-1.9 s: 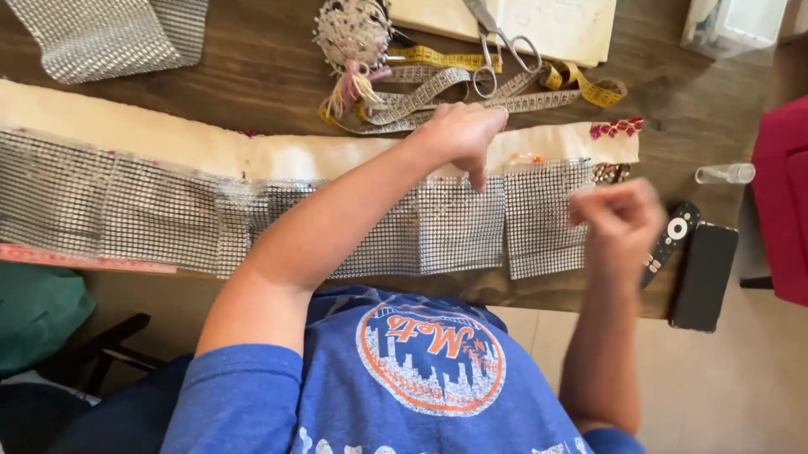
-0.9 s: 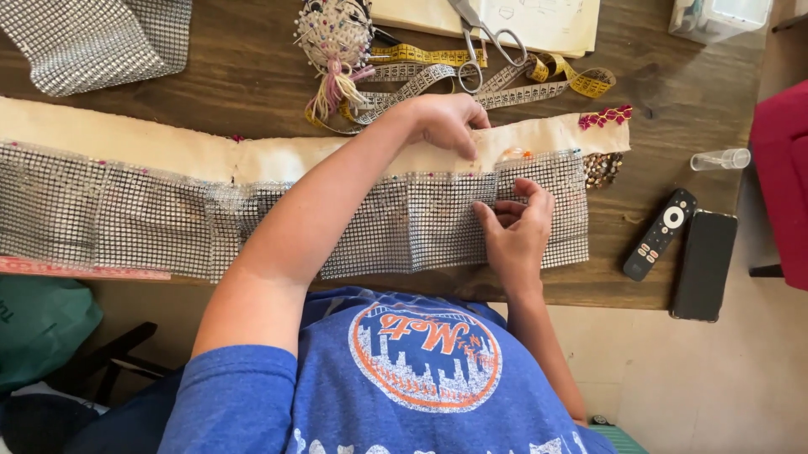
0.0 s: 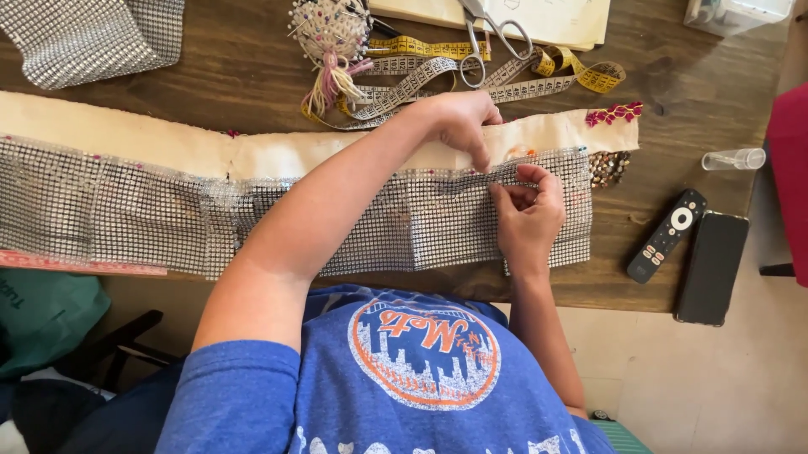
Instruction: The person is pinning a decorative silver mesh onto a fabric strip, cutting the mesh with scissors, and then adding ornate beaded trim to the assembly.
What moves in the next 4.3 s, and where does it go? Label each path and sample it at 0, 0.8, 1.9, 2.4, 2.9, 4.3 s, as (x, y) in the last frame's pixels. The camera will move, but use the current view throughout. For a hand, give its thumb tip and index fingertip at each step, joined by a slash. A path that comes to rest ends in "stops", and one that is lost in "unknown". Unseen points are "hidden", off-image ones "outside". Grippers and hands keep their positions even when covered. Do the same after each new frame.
right hand: (495, 189)/(520, 171) (506, 176)/(507, 175) (485, 179)/(513, 160) (490, 174)/(509, 170) (491, 174)/(499, 173) (499, 165)/(515, 191)

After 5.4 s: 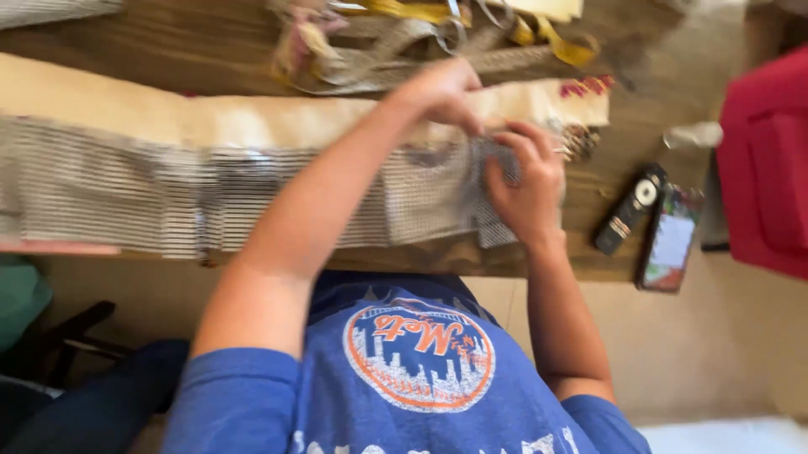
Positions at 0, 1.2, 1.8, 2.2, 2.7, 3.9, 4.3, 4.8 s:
small silver mesh piece: (518, 189) (527, 181) (527, 181) (527, 181) (527, 181) (531, 191) stops
sewing pin: hidden hidden (557, 134) hidden hidden hidden hidden (514, 143)
left hand: (479, 139)/(471, 119) (459, 96)/(456, 81) (493, 126)/(487, 121) (497, 123)/(490, 118) (499, 147)/(489, 110) (488, 202)/(481, 195) (490, 127)/(486, 117) (497, 115)/(497, 106)
right hand: (493, 155)/(495, 137) outside (564, 130)/(573, 135) (518, 158)/(523, 162) (567, 215)/(567, 210) (499, 175)/(507, 161) (490, 184)/(502, 166) (517, 143)/(530, 139)

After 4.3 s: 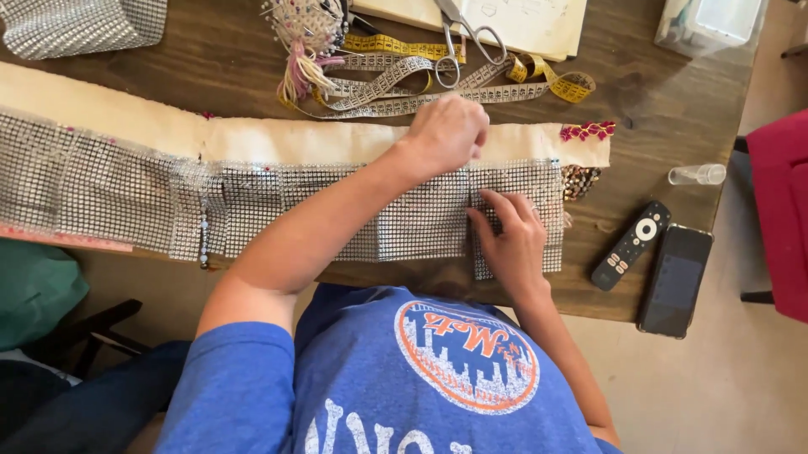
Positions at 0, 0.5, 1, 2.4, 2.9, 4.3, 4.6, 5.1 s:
left hand: (479, 155)/(475, 145) (481, 144)/(479, 134) (463, 163)/(478, 149) (465, 167)/(484, 145) (464, 162)/(486, 141) stops
right hand: (471, 208)/(482, 191) (497, 170)/(509, 167) (494, 180)/(503, 182) (496, 185)/(503, 186) (496, 162)/(504, 166) (488, 160)/(492, 163) (500, 163)/(500, 167) (508, 165)/(507, 170)

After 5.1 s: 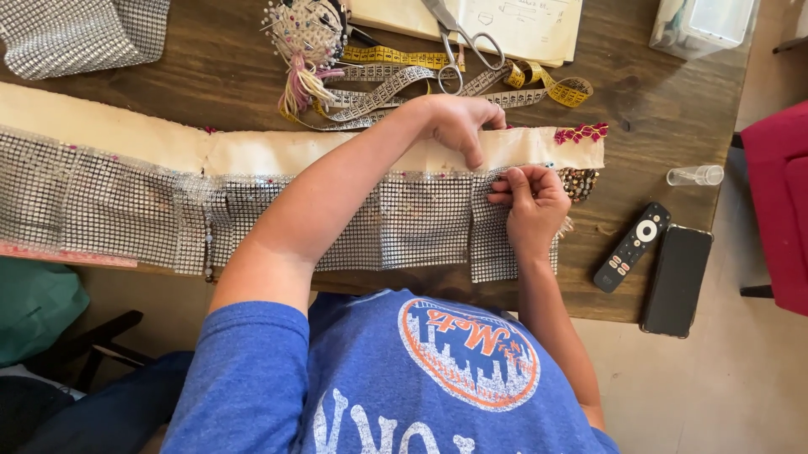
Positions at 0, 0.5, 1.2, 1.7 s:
right hand: (516, 169)/(516, 174) (516, 167)/(515, 173) (501, 165)/(505, 165) (498, 171)/(503, 161)

